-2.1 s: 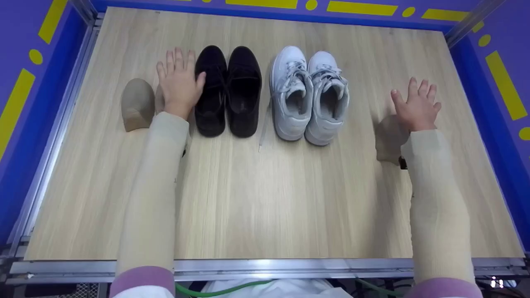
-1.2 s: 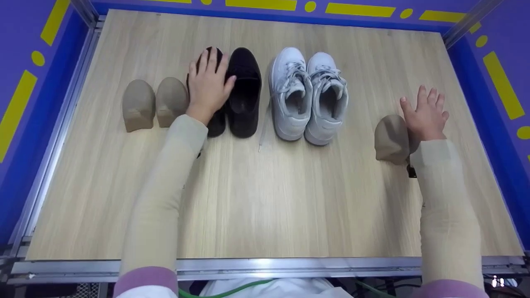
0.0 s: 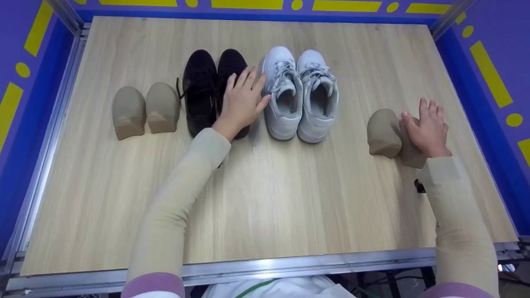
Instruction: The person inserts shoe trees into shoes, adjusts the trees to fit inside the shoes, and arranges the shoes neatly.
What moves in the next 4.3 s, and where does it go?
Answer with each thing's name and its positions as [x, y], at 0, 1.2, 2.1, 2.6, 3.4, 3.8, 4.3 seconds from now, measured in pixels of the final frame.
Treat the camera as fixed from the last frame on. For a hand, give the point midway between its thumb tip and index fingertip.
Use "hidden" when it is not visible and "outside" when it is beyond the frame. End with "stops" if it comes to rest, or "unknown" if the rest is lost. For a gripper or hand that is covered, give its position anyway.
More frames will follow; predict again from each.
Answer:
beige foam shoe tree: [411, 146] [411, 146] [411, 146] [413, 136] [412, 136] [415, 131] [415, 125]
left hand: [271, 89] [287, 97] [303, 94] [310, 91] unknown
right hand: [417, 109] [419, 134] [419, 142] [420, 146] [417, 150] [417, 144] [419, 139]

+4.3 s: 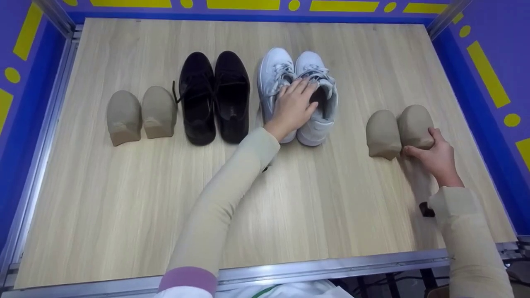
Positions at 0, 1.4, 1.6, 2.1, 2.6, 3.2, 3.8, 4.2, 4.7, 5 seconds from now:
beige foam shoe tree: [416, 127] [404, 110] [398, 108] [386, 105] [374, 106] [363, 108] [356, 110] [355, 111] [350, 112] [345, 113]
right hand: [419, 140] [407, 123] [403, 122] [390, 120] [379, 121] [369, 123] [362, 124] [362, 125] [356, 126] [353, 126]

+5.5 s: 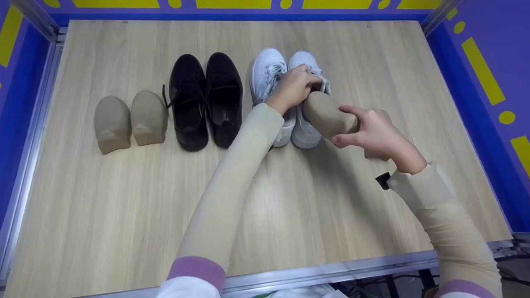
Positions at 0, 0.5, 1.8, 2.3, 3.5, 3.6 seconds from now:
beige foam shoe tree: [329, 116] [322, 117] [320, 111] [318, 109] stops
right hand: [338, 126] [330, 126] [333, 123] [327, 120] [318, 106] [317, 107]

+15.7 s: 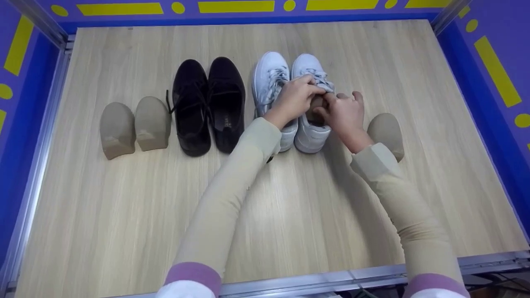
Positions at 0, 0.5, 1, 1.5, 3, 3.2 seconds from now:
left hand: [323, 96] [321, 96] [318, 102] [313, 100] [292, 98] [291, 96]
right hand: [324, 107] [328, 111] [331, 113] [335, 115] [368, 132] [371, 134]

